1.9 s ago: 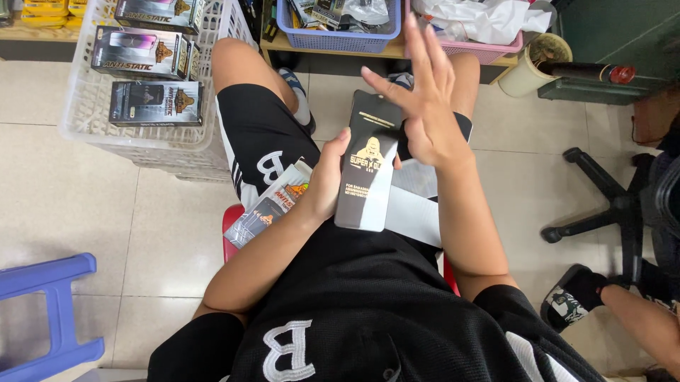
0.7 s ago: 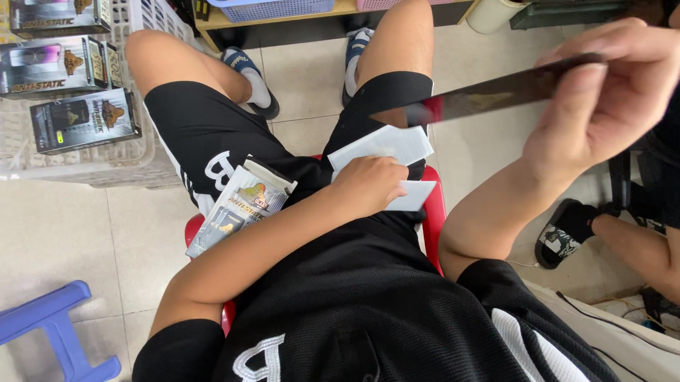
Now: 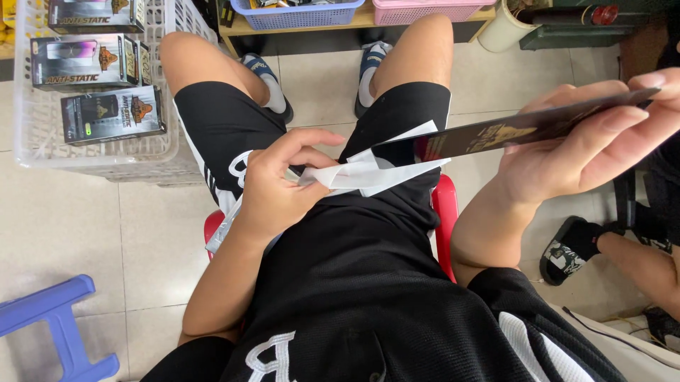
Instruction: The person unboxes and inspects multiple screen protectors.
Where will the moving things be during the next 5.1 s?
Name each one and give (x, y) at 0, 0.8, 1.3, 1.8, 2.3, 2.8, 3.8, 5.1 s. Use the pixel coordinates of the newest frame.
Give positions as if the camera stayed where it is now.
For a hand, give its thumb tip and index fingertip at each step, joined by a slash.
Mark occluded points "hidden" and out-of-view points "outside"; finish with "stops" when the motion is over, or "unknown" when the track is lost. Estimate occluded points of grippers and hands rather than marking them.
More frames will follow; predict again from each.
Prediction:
black glass screen protector: (515, 129) (440, 147) hidden hidden hidden hidden hidden hidden
white paper sleeve: (367, 174) (358, 172) (335, 160) (347, 137) (351, 149) (320, 244) (324, 228) (341, 218)
silver screen protector box: (223, 229) (223, 229) (223, 229) (269, 215) (258, 199) (268, 203) (280, 211) (277, 205)
left hand: (340, 175)/(333, 139) (352, 185)/(343, 160) (338, 163)/(327, 153) (315, 194)/(293, 157) (297, 213)/(263, 168) (299, 210)/(254, 186) (305, 228)/(252, 207) (241, 187)/(253, 197)
right hand: (633, 112)/(645, 75) (498, 116)/(527, 96) (369, 148)/(371, 131) (369, 135)/(371, 105) (386, 135)/(398, 127) (336, 242)/(332, 234) (344, 222)/(335, 218) (363, 224)/(370, 221)

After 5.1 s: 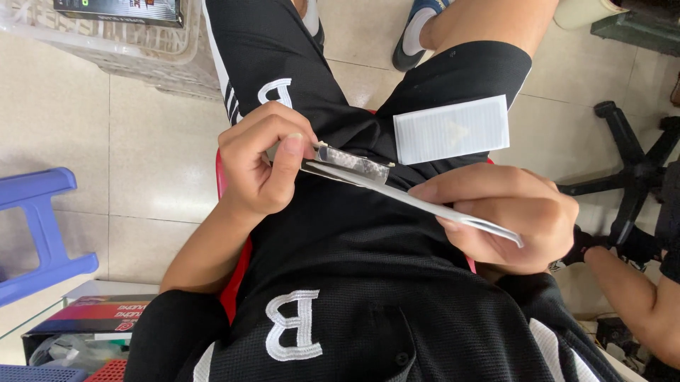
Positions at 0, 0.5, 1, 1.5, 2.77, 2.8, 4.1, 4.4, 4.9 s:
white paper sleeve: (409, 198) (347, 159) hidden hidden hidden hidden hidden hidden hidden
silver screen protector box: (335, 164) (335, 158) (311, 154) (306, 153) (273, 178) stops
white paper sleeve: (450, 129) (450, 129) (458, 136) (494, 124) (404, 185) (403, 185) (308, 28) (283, 9) (294, 10)
black glass screen protector: hidden hidden hidden hidden hidden hidden (365, 91) (346, 73) (357, 65)
left hand: (299, 132)/(305, 147) (325, 146)/(316, 136) (338, 144)/(340, 100) (335, 148)/(322, 82) (411, 226)/(424, 169) (410, 230)/(424, 172) (315, 72)/(411, 92) (281, 28)/(385, 14) (293, 22)/(397, 21)
right hand: (435, 212)/(446, 211) (412, 188)/(436, 140) (465, 140)/(509, 99) (538, 117)/(565, 94) (440, 183)/(460, 168) (440, 185)/(457, 172) (427, 205)/(429, 89) (329, 259)/(293, 191) (328, 250)/(296, 163)

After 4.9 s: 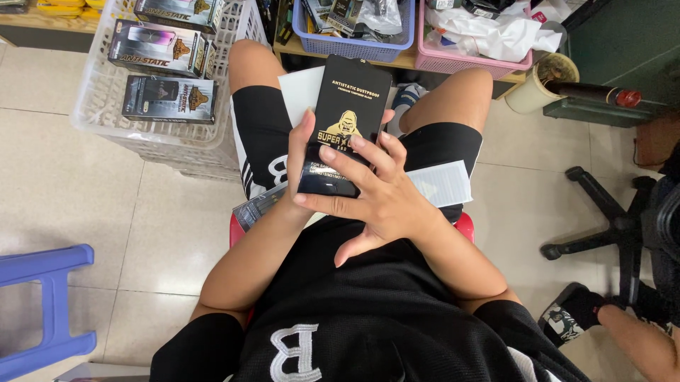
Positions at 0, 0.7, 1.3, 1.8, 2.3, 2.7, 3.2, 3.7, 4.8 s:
white paper sleeve: (302, 101) (324, 108) (342, 119) (357, 124) (357, 121) (378, 135) (391, 162) (388, 158) (379, 162)
black glass screen protector: (344, 131) (363, 144) (373, 156) (384, 166) (383, 158) (401, 168) (437, 169) (532, 154) (436, 132)
left hand: (301, 108)/(369, 104) (326, 117)/(371, 116) (339, 127)/(391, 153) (355, 138)/(402, 161) (356, 131)/(405, 158) (377, 148)/(412, 166) (389, 160)/(392, 148) (377, 161)/(380, 145) (386, 160)/(382, 150)
right hand: (331, 269)/(304, 199) (384, 244)/(335, 160) (417, 214)/(362, 131) (447, 180)/(397, 95) (445, 136)/(405, 73) (439, 134)/(439, 98) (457, 154)/(467, 141) (624, 151)/(634, 131) (487, 134)/(518, 112)

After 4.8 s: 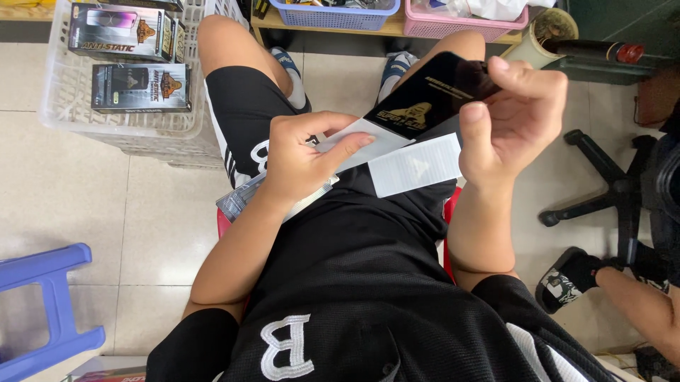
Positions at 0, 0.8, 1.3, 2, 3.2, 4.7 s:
silver screen protector box: (260, 194) (260, 194) (284, 184) (300, 166) (295, 164) (299, 182)
white paper sleeve: (361, 143) (358, 131) (405, 158) (360, 212) (393, 165) hidden
black glass screen protector: (420, 106) (411, 133) hidden hidden hidden hidden
left hand: (368, 141)/(363, 130) (365, 138)/(360, 120) (311, 217)/(308, 154) (319, 184)/(284, 140) (323, 182)/(292, 128) (328, 211)/(307, 140)
right hand: (474, 105)/(508, 79) (368, 137)/(369, 95) (404, 125)/(403, 124) (363, 204)/(369, 196) (427, 167)/(478, 162) (446, 161)/(465, 146)

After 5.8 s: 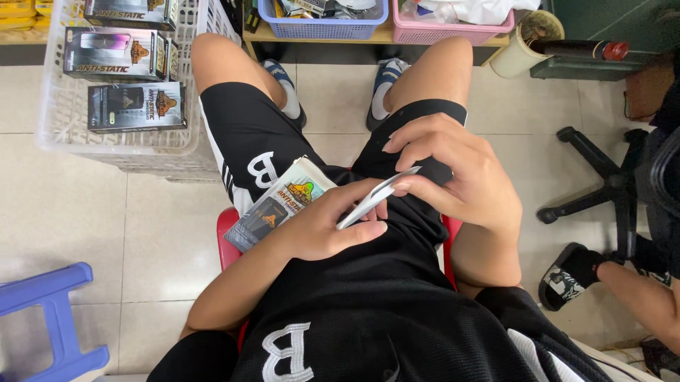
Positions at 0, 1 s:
white paper sleeve: (374, 197) (379, 172)
left hand: (381, 229)/(395, 202) (389, 203)/(384, 161)
right hand: (396, 183)/(408, 165) (542, 101)/(545, 100)

